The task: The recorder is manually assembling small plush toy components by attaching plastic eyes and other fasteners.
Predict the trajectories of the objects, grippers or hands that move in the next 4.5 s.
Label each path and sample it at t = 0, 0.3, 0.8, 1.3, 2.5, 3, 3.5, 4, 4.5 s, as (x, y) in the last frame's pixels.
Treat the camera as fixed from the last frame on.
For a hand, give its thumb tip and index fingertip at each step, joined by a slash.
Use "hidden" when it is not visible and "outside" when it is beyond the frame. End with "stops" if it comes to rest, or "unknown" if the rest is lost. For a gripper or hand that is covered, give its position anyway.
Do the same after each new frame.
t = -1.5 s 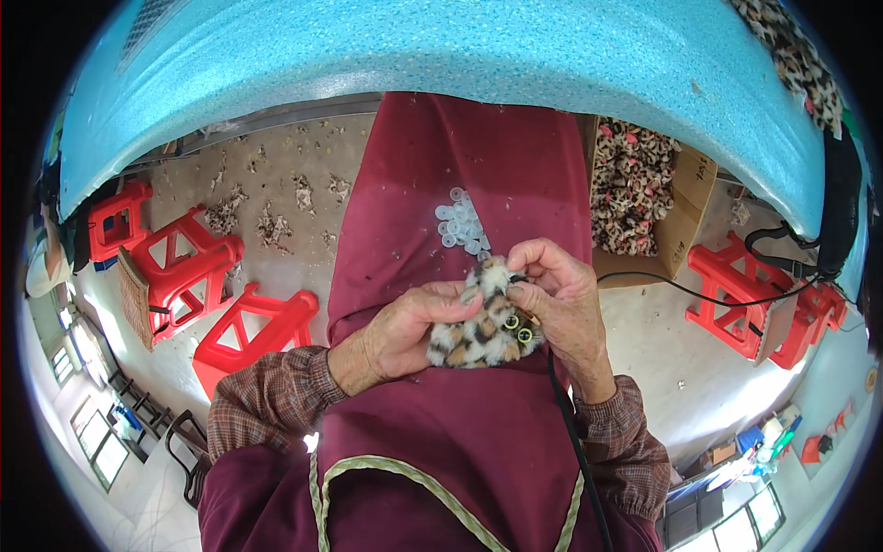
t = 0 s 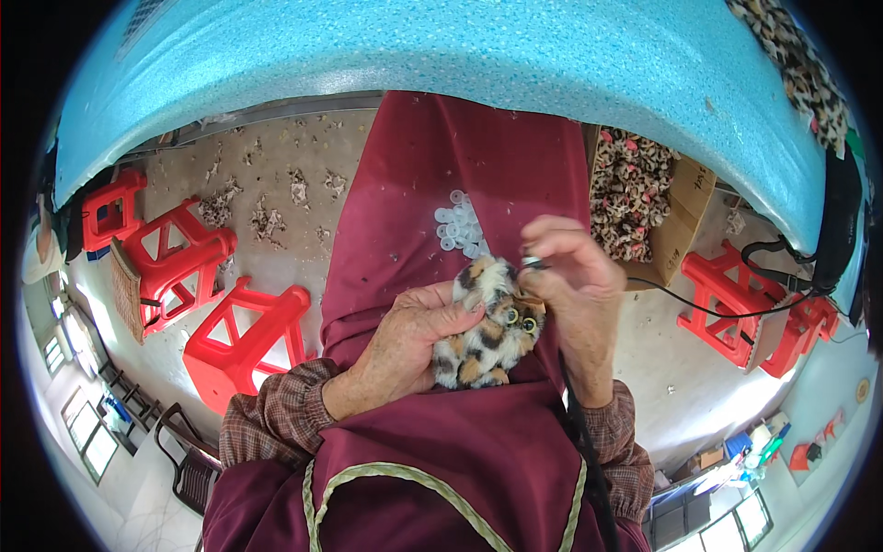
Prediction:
calico spotted plush toy piece: (486, 326) (478, 312) (476, 310) (484, 316) (440, 390) (462, 396) (465, 392) (466, 380) (456, 365)
small dark plastic safety eye: (533, 262) (521, 331) (495, 319) hidden hidden hidden hidden hidden hidden
translucent plastic washer: (482, 259) (482, 259) (482, 259) (482, 259) (482, 259) (478, 258) (448, 324) (453, 344) (456, 334)
left hand: (476, 296)/(502, 297) (468, 283)/(489, 275) (472, 291)/(485, 287) (484, 334)/(490, 295) (415, 371)/(431, 364) (444, 379)/(456, 376) (444, 380)/(453, 371) (440, 372)/(454, 359) (445, 341)/(457, 314)
right hand: (521, 276)/(530, 252) (515, 341)/(526, 317) (494, 326)/(503, 306) (490, 322)/(502, 309) (460, 411)/(465, 394) (485, 258)/(490, 245) (456, 327)/(451, 315) (463, 345)/(452, 335) (464, 339)/(459, 330)

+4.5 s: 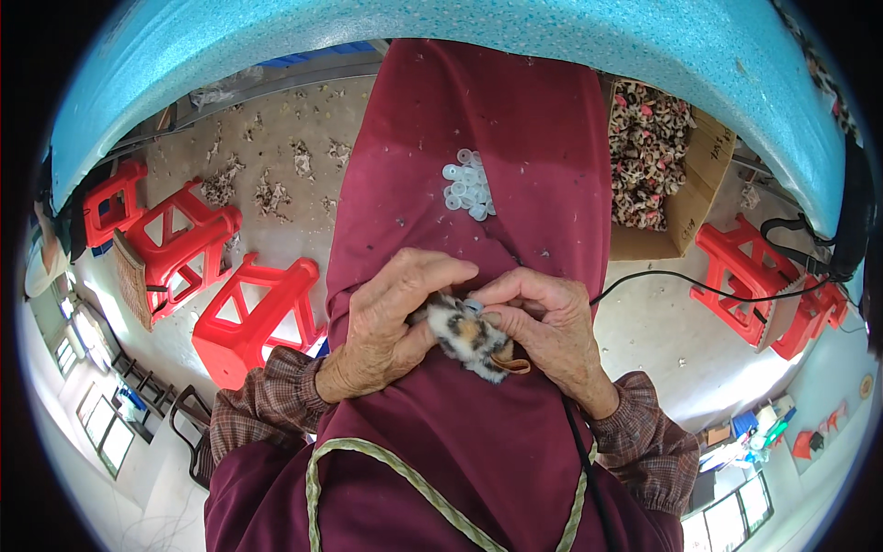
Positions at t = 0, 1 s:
calico spotted plush toy piece: (472, 338) (481, 317)
right hand: (480, 310)/(474, 300) (498, 310)/(505, 291)

